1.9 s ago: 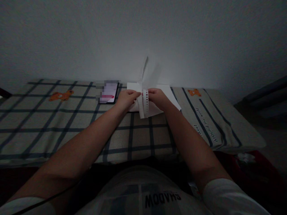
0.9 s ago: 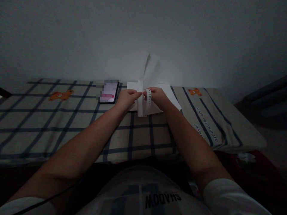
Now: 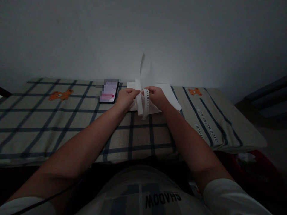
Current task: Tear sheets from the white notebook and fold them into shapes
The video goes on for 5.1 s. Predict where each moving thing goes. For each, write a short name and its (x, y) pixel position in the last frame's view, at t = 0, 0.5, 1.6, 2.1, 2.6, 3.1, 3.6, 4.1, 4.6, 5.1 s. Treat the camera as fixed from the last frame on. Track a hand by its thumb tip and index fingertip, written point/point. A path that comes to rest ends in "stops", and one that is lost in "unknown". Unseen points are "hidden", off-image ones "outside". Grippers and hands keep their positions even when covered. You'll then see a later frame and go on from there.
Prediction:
white lined paper sheet: (140, 82) (141, 80) (142, 78) (140, 77) (143, 76) (139, 75) (144, 73) (141, 72) (142, 71) (140, 68)

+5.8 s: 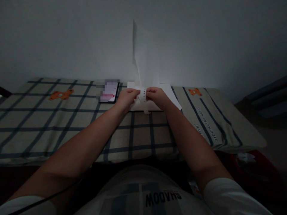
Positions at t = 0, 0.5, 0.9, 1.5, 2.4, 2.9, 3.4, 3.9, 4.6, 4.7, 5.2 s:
white lined paper sheet: (143, 64) (141, 69) (141, 69) (140, 68) (140, 64) (144, 63) (145, 63) (145, 62) (146, 62) (146, 62) (149, 71)
hole-punched paper strip: (143, 98) (150, 97) (150, 97) (145, 99) (146, 100) (151, 102) (142, 102) (154, 103) (156, 105) (156, 105) (163, 99)
left hand: (141, 92)/(138, 95) (143, 93)/(139, 97) (142, 92)/(139, 96) (142, 91)/(140, 96) (142, 93)/(140, 96) (143, 92)/(139, 95) (142, 92)/(140, 95) (143, 93)/(140, 96) (143, 93)/(141, 95) (143, 94)/(141, 96) (147, 101)/(142, 105)
right hand: (141, 93)/(143, 94) (142, 92)/(143, 94) (142, 92)/(143, 94) (142, 93)/(143, 94) (142, 92)/(144, 93) (142, 93)/(144, 94) (141, 93)/(144, 93) (142, 93)/(145, 94) (142, 93)/(146, 96) (142, 93)/(146, 96) (152, 81)/(152, 84)

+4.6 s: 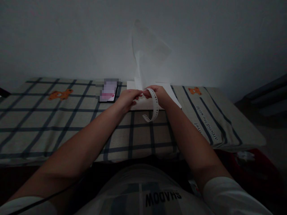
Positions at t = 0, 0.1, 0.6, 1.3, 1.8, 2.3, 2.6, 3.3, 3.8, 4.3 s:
white lined paper sheet: (146, 61) (146, 61) (149, 70) (153, 109) stops
hole-punched paper strip: (156, 104) (156, 104) (163, 98) (151, 106) (147, 102) (148, 108) (147, 108) (135, 89) (136, 92) (135, 93)
left hand: (143, 93)/(141, 94) (143, 93)/(141, 95) (147, 100)/(142, 104) (140, 101)/(137, 104) (144, 93)/(144, 100) (150, 102)/(147, 100) (150, 102)/(147, 102) (132, 77)/(130, 79) (128, 77)/(125, 82) (129, 77)/(123, 83)
right hand: (142, 92)/(146, 95) (142, 92)/(146, 95) (152, 81)/(152, 84) (150, 86)/(150, 85) (155, 84)/(153, 83) (157, 85)/(157, 86) (157, 85)/(156, 87) (145, 100)/(150, 105) (144, 103)/(144, 107) (143, 104)/(145, 108)

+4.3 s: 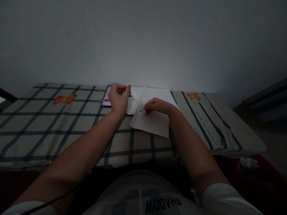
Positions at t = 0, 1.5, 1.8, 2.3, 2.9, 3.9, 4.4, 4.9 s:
hole-punched paper strip: (136, 99) (140, 98) (144, 88) (144, 96) (144, 96) (145, 99) (146, 97) (142, 98)
left hand: (131, 84)/(125, 89) (134, 83)/(133, 91) (144, 95)/(142, 96) (143, 96)/(142, 96) (145, 96)/(143, 97) (143, 98)/(143, 99) (144, 98)/(143, 99) (140, 96)/(140, 100)
right hand: (144, 108)/(145, 113) (142, 101)/(145, 105) (144, 94)/(145, 98) (145, 96)/(144, 94) (146, 95)/(143, 94) (144, 97)/(145, 98) (147, 92)/(147, 94) (144, 96)/(144, 97)

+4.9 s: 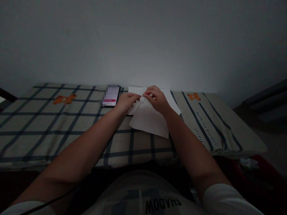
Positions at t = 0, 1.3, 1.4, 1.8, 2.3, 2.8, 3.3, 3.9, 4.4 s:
white lined paper sheet: (152, 116) (152, 116) (152, 116) (152, 116) (152, 116) (152, 116) (154, 105) (150, 93) (152, 93)
hole-punched paper strip: (142, 99) (144, 100) (144, 100) (145, 98) (151, 96) (176, 94) stops
left hand: (140, 96)/(140, 100) (143, 100)/(142, 102) (143, 100)/(141, 102) (143, 99)/(142, 101) (142, 101)/(141, 97) (139, 106)/(142, 101) (140, 100)/(143, 95) (135, 93)/(130, 85) (137, 95)/(135, 96)
right hand: (144, 96)/(144, 97) (144, 99)/(145, 101) (144, 99)/(145, 101) (146, 96)/(147, 99) (155, 93)/(155, 94) (178, 94)/(178, 95) (178, 90)/(177, 89) (160, 92)/(160, 94) (162, 92)/(163, 94)

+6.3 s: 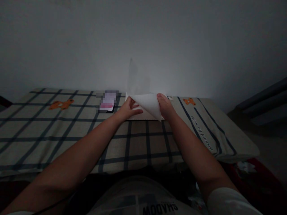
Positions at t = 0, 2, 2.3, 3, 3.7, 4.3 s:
white lined paper sheet: (144, 96) (146, 107) (145, 110) (143, 112) stops
left hand: (142, 111)/(139, 95) (138, 102)/(134, 95) (137, 99)/(136, 97) (134, 95)/(130, 101) stops

